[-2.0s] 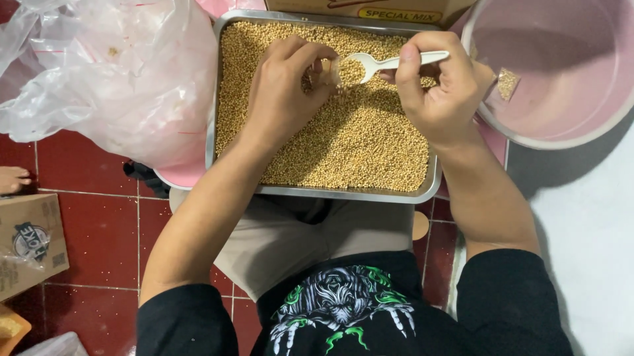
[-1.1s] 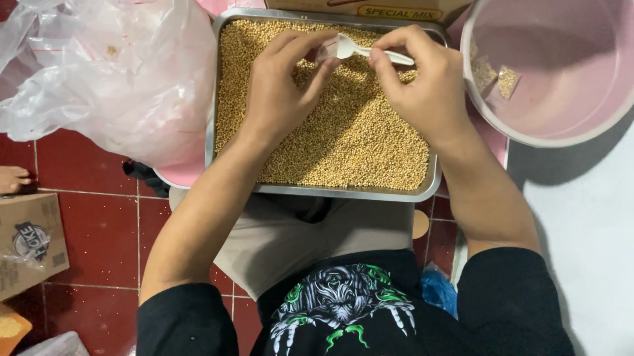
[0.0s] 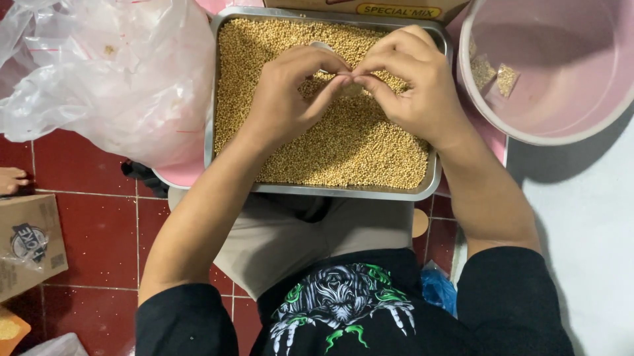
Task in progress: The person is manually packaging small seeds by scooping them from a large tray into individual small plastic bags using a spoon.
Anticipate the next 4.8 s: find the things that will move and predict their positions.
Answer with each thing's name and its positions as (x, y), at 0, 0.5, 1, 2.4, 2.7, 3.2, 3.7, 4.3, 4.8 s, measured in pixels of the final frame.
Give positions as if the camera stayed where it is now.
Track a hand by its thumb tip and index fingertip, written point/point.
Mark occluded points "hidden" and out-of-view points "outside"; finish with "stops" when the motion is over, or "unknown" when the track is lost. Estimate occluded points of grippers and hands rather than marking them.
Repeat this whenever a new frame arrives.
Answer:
white plastic spoon: (337, 63) (337, 63) (337, 63) (343, 66) (356, 44) (367, 57) (377, 52) (387, 51) (386, 66)
small clear zip bag: (352, 84) (485, 20) hidden (500, 48) stops
small clear zip bag: hidden hidden hidden (159, 47) (288, 47) (317, 55) (316, 62) (321, 74) (331, 79)
left hand: (350, 83)/(347, 78) (334, 62)/(333, 43) (68, 26)/(76, 18) (122, 39)/(101, 33) (264, 103)/(284, 49) (309, 56)/(308, 33) (306, 68)/(305, 59) (321, 88)/(320, 61) (343, 92)/(330, 54)
right hand: (356, 80)/(360, 78) (498, 14)/(507, 5) (419, 34)/(423, 22) (363, 69)/(359, 60) (368, 50)/(369, 38) (376, 51)/(373, 44) (387, 39)/(384, 34) (397, 35)/(402, 31) (402, 57)/(404, 48)

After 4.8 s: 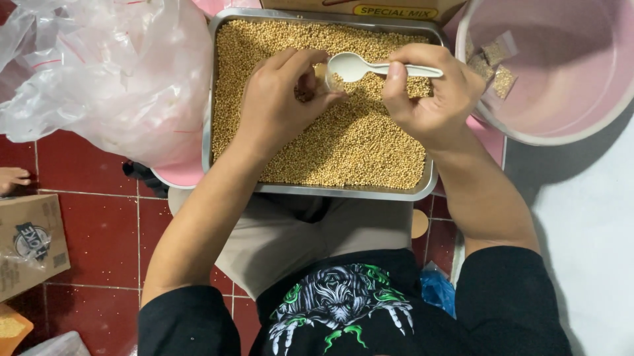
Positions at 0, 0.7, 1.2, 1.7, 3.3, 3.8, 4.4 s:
white plastic spoon: (380, 68) (354, 88) (354, 88) (354, 88) (354, 88) (347, 79) (348, 76)
small clear zip bag: (327, 81) (333, 70) (340, 78) (340, 83) (476, 34) stops
small clear zip bag: hidden hidden hidden hidden hidden (108, 55) (32, 51)
large translucent plastic bag of zip bags: (115, 79) (115, 79) (115, 79) (115, 79) (123, 88) (134, 87) (118, 83)
left hand: (339, 94)/(325, 56) (322, 75)/(313, 17) (336, 97)/(332, 77) (329, 78)/(326, 70) (20, 24)/(16, 18) (121, 44)/(120, 35) (58, 5)/(38, 15)
right hand: (397, 59)/(399, 50) (356, 74)/(351, 63) (362, 75)/(361, 67) (354, 82)/(357, 73) (381, 61)/(377, 50) (360, 85)/(359, 71) (361, 80)/(361, 69)

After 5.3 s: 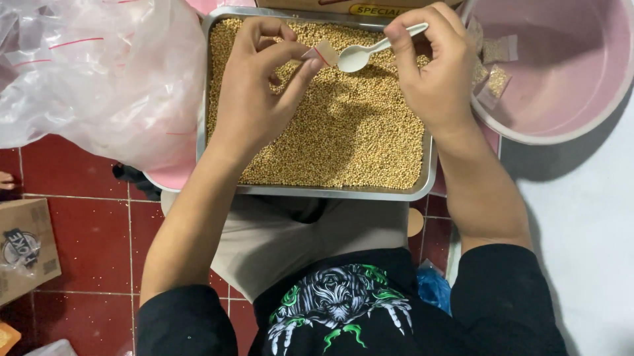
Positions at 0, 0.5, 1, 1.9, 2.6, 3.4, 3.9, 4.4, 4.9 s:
white plastic spoon: (379, 46) (367, 68) (374, 61) (381, 59) (381, 62) (375, 80) (382, 77) (355, 82) (350, 84)
small clear zip bag: (321, 53) (310, 57) (315, 66) (326, 83) (324, 87) (327, 86) (329, 87) (330, 71) (336, 80)
left hand: (319, 63)/(313, 63) (310, 60)/(308, 58) (308, 76)/(312, 38) (335, 98)/(324, 69) (336, 99)/(326, 70) (339, 99)/(326, 71) (335, 103)/(324, 70) (326, 74)/(322, 45) (338, 96)/(335, 57)
right hand: (385, 24)/(391, 29) (375, 43)/(371, 54) (389, 33)/(378, 46) (403, 32)/(394, 41) (404, 35)/(394, 45) (386, 67)/(383, 67) (401, 66)/(393, 66) (352, 86)/(352, 73) (351, 82)/(353, 73)

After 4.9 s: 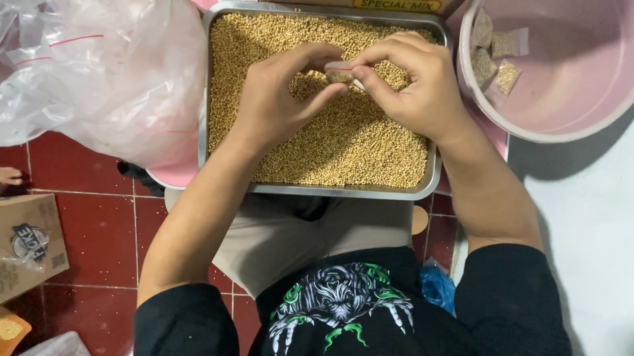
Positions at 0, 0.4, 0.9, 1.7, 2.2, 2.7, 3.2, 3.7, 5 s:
white plastic spoon: (358, 83) (358, 83) (358, 83) (358, 83) (358, 83) (358, 83) (358, 83) (358, 83) (346, 77)
small clear zip bag: (340, 72) (340, 73) (341, 67) (344, 79) (345, 84) (348, 86) (417, 28) (510, 51) (510, 51)
left hand: (341, 89)/(339, 49) (343, 95)/(333, 60) (336, 90)/(339, 71) (334, 74)/(332, 71) (336, 75)/(333, 72) (345, 89)/(338, 85) (329, 66)/(332, 45) (322, 62)/(327, 45) (96, 24)/(68, 14)
right hand: (355, 74)/(357, 65) (357, 71)/(360, 63) (362, 64)/(361, 54) (359, 75)/(359, 67) (356, 77)/(357, 69) (350, 87)/(351, 80) (435, 19)/(438, 5) outside (357, 82)/(356, 67)

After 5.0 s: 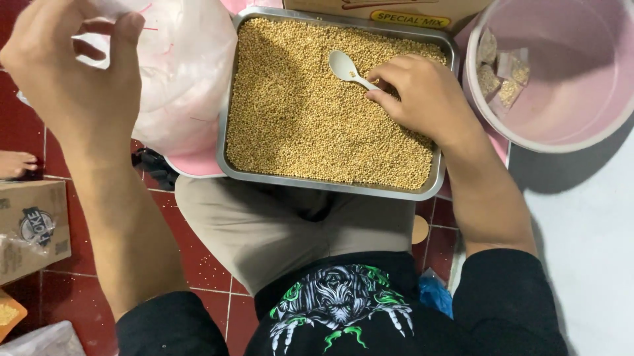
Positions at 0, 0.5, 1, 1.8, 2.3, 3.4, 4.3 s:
white plastic spoon: (366, 83) (365, 71) (374, 85) (381, 71) (405, 53) (399, 64) (364, 78)
small clear zip bag: (111, 12) (295, 82) (328, 43) (327, 58) (330, 68) (339, 82) (346, 75)
left hand: (135, 20)/(113, 10) (291, 107)/(284, 77) (334, 64)/(340, 57) (330, 59)/(322, 22) (329, 71)/(335, 48) (344, 91)/(346, 69) (353, 77)/(356, 45)
right hand: (372, 90)/(372, 76) (385, 73)/(378, 65) (388, 83)/(379, 79) (393, 52)/(381, 62) (429, 28)/(418, 36) (389, 71)/(405, 52) (382, 84)/(373, 79)

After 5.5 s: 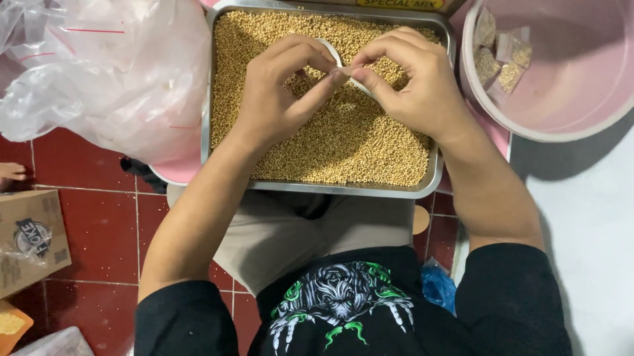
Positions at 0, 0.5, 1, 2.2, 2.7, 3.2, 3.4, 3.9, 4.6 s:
small clear zip bag: (346, 79) (347, 87) (491, 25) (495, 61) stops
large translucent plastic bag of zip bags: (113, 77) (113, 77) (113, 77) (129, 63) (126, 66) (121, 67) (123, 65) stops
left hand: (340, 79)/(331, 76) (343, 90)/(338, 84) (336, 74)/(338, 69) (127, 51)/(132, 25) (100, 25)/(85, 10) (70, 16)/(52, 24) (76, 17)/(50, 16) (109, 39)/outside (69, 15)/outside
right hand: (354, 76)/(359, 66) (351, 85)/(352, 80) outside (360, 89)/(360, 75) (360, 90)/(358, 74) (361, 89)/(359, 75) (358, 90)/(358, 75) (359, 90)/(358, 74) (366, 81)/(359, 66)

